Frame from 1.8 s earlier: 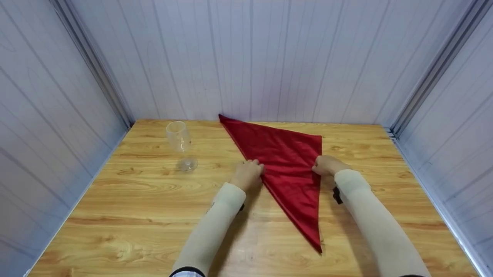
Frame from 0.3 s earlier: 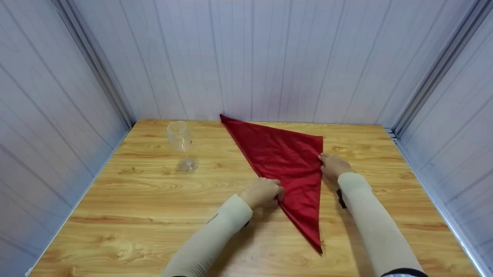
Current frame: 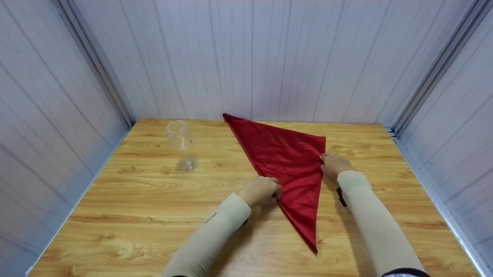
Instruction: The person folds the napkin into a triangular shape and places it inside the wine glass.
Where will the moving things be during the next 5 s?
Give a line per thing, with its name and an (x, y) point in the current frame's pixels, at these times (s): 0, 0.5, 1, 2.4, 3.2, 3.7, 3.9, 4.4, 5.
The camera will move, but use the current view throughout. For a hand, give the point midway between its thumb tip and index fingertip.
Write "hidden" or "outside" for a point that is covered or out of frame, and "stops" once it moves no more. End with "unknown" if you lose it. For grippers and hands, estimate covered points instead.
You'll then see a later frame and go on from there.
left hand: (275, 198) (269, 196) (261, 193) (263, 191) (257, 185) (253, 183) (255, 183) (278, 200) (272, 195)
right hand: (319, 160) (323, 167) (322, 167) (324, 160) (327, 171) (327, 171) (327, 171) stops

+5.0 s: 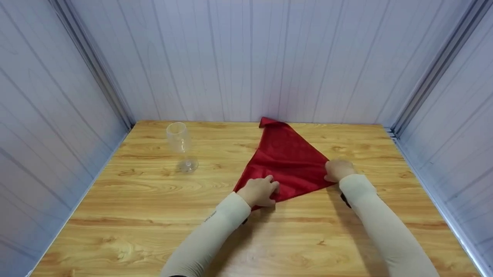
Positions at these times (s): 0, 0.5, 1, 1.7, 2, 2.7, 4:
left hand: (272, 196) (265, 190) (264, 186) (264, 187) (264, 187) (264, 187) (260, 183)
right hand: (327, 175) (325, 180) (323, 184) (312, 159) (312, 162) (314, 162) (327, 171)

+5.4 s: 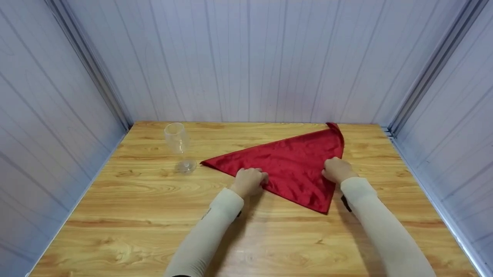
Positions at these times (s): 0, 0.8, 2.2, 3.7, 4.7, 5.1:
red cloth napkin: (293, 164) (287, 165) (284, 166) stops
left hand: (261, 184) (247, 176) (253, 177) (253, 179) (263, 195) (261, 194)
right hand: (325, 173) (315, 177) (325, 163) (337, 162) (305, 184) (303, 186)

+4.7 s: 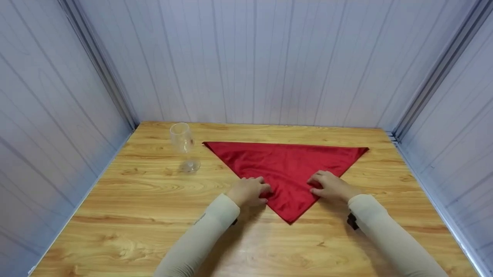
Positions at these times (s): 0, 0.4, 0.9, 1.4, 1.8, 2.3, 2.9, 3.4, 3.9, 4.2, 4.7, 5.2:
left hand: (265, 196) (264, 195) (269, 203) (277, 213) (283, 223) (283, 221) (282, 217) (280, 216) (280, 215) (283, 216) (281, 213) (280, 210)
right hand: (307, 186) (305, 188) (304, 191) (293, 209) (290, 217) (291, 217) (287, 217) (288, 215) (288, 213) stops

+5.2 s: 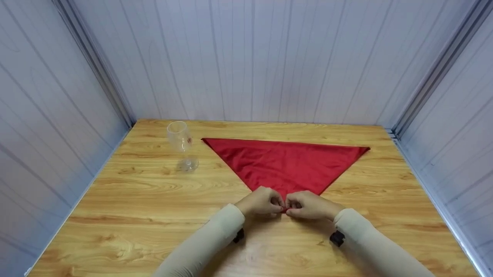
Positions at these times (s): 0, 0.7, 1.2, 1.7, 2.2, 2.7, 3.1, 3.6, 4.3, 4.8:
left hand: (280, 209) (281, 208) (280, 205) (279, 209) (278, 205) (278, 203) (277, 203) (276, 201) (272, 201) (276, 204)
right hand: (285, 210) (288, 208) (290, 206) (289, 206) (288, 207) (289, 208) (289, 206) (290, 201) stops

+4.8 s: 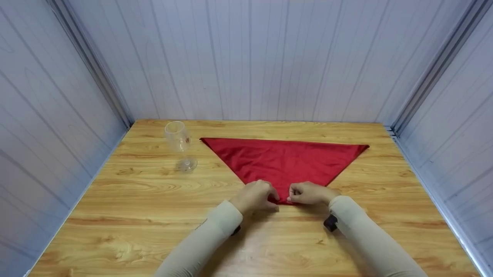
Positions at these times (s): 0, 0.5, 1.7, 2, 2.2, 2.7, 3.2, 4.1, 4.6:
left hand: (276, 203) (275, 199) (273, 196) (273, 194) (273, 193) (272, 192) (270, 198) (275, 206) (273, 202)

